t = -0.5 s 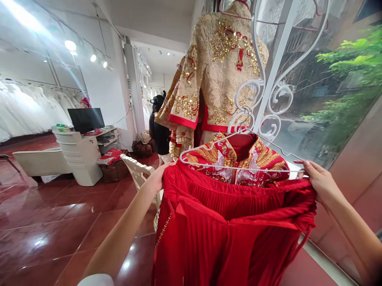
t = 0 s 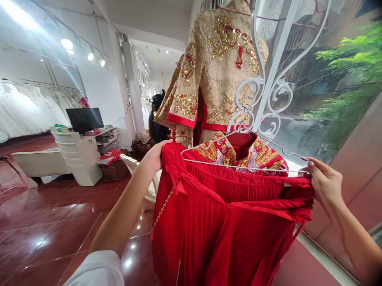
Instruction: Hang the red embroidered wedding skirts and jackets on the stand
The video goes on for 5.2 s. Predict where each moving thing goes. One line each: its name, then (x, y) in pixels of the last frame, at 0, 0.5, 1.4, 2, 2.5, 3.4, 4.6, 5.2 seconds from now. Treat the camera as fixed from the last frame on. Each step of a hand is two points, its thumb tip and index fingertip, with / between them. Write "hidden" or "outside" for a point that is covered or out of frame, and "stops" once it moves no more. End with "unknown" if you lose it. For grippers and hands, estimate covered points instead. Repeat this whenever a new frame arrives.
red pleated skirt with gold embroidery: (227, 226) (224, 229) (238, 230) (231, 238) (235, 244) (216, 220) (221, 227) (218, 218)
white wire hanger: (244, 155) (244, 155) (239, 156) (235, 158) (244, 154) (238, 154) stops
right hand: (302, 164)/(304, 159) (300, 168)/(295, 164) (321, 128)/(317, 139) (281, 152)/(289, 157) (263, 147)/(258, 136) (237, 128)/(241, 131) (232, 129)/(238, 133) (311, 176)/(303, 172)

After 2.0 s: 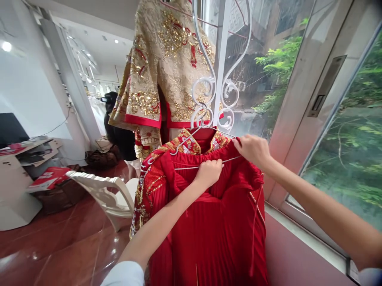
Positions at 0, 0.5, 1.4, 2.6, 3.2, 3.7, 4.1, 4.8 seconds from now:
red pleated skirt with gold embroidery: (206, 222) (207, 226) (187, 212) (194, 217) (193, 210) (191, 216) (190, 219) (193, 214)
white wire hanger: (200, 151) (206, 147) (202, 147) (205, 147) (204, 148) (200, 149) (199, 150) (202, 146)
left hand: (222, 165)/(218, 166) (172, 171)/(161, 169) (126, 97)/(125, 101) (197, 187)/(189, 195) (229, 163)/(227, 165) (223, 166)/(225, 168) (227, 157)/(224, 168) (225, 142)/(218, 151)
right hand: (235, 140)/(241, 143) (221, 138)/(217, 129) (198, 124)/(202, 126) (194, 125)/(200, 128) (256, 155)/(251, 153) (234, 145)/(236, 150) (240, 147)/(237, 147) (241, 171)/(242, 168)

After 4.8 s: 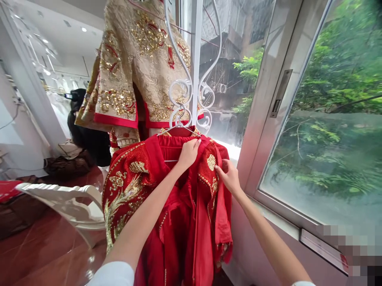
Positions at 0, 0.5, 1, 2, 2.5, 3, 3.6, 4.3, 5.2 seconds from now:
red pleated skirt with gold embroidery: (173, 211) (174, 208) (173, 201) (180, 204) (182, 202) (185, 208) (171, 209) (173, 211) (175, 210)
left hand: (201, 140)/(195, 149) (206, 150)/(202, 155) (192, 194)/(191, 185) (153, 145)/(151, 142) (146, 141)/(149, 149) (119, 181)/(119, 179) (107, 155)/(115, 155) (141, 146)/(136, 155) (135, 220)/(134, 233)
right hand: (217, 166)/(219, 163) (223, 164)/(224, 167) (224, 210)/(221, 210) (206, 134)/(213, 142) (202, 135)/(204, 140) (159, 161)/(164, 164) (171, 149)/(171, 147) (202, 140)/(206, 147) (224, 187)/(217, 178)

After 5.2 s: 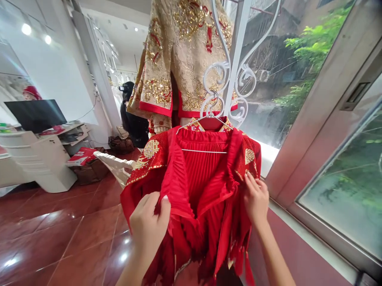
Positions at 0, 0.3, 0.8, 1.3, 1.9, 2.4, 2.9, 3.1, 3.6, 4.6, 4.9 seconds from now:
left hand: (163, 197)/(161, 208) (177, 199)/(174, 198) (164, 208)/(167, 214) (179, 224)/(183, 233) (190, 235)/(195, 249) (201, 222)/(202, 220) (195, 216)/(198, 211) (195, 219)/(200, 218) (200, 220)/(201, 225) (197, 224)/(198, 228) (195, 202)/(191, 203)
right hand: (252, 189)/(245, 177) (228, 195)/(236, 189) (233, 202)/(230, 205) (217, 221)/(221, 234) (205, 227)/(205, 238) (204, 205)/(203, 207) (199, 210)/(199, 217) (200, 211)/(202, 219) (202, 202)/(201, 208) (199, 193)/(194, 196) (202, 195)/(196, 201)

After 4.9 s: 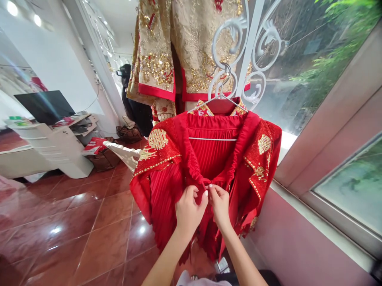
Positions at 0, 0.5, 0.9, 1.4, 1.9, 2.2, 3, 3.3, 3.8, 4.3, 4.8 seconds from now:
left hand: (204, 192)/(200, 192) (207, 175)/(205, 186) (209, 174)/(208, 185) (206, 176)/(210, 180) (208, 184)/(205, 178) (204, 187)/(202, 180) (202, 188)/(200, 176) (201, 188)/(201, 178) (204, 188)/(205, 181) (205, 187)/(207, 182) (199, 188)/(199, 183)
right hand: (211, 185)/(205, 190) (226, 174)/(224, 177) (225, 180)/(224, 177) (217, 177)/(215, 172) (221, 173)/(218, 174) (217, 187)/(212, 185) (209, 185)/(203, 187) (206, 187)/(205, 188) (209, 189)/(207, 192) (211, 186)/(214, 184) (211, 184)/(210, 185)

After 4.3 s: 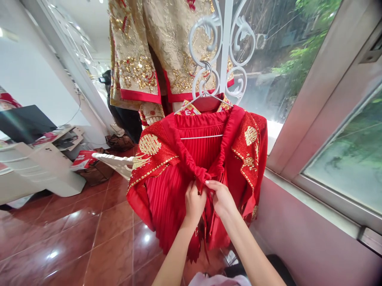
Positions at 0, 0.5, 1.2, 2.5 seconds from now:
left hand: (201, 186)/(203, 180) (196, 187)/(195, 182) (212, 185)/(215, 191) (205, 190)/(207, 193)
right hand: (206, 184)/(209, 181) (206, 181)/(205, 182) (222, 194)/(221, 196) (207, 206)/(210, 209)

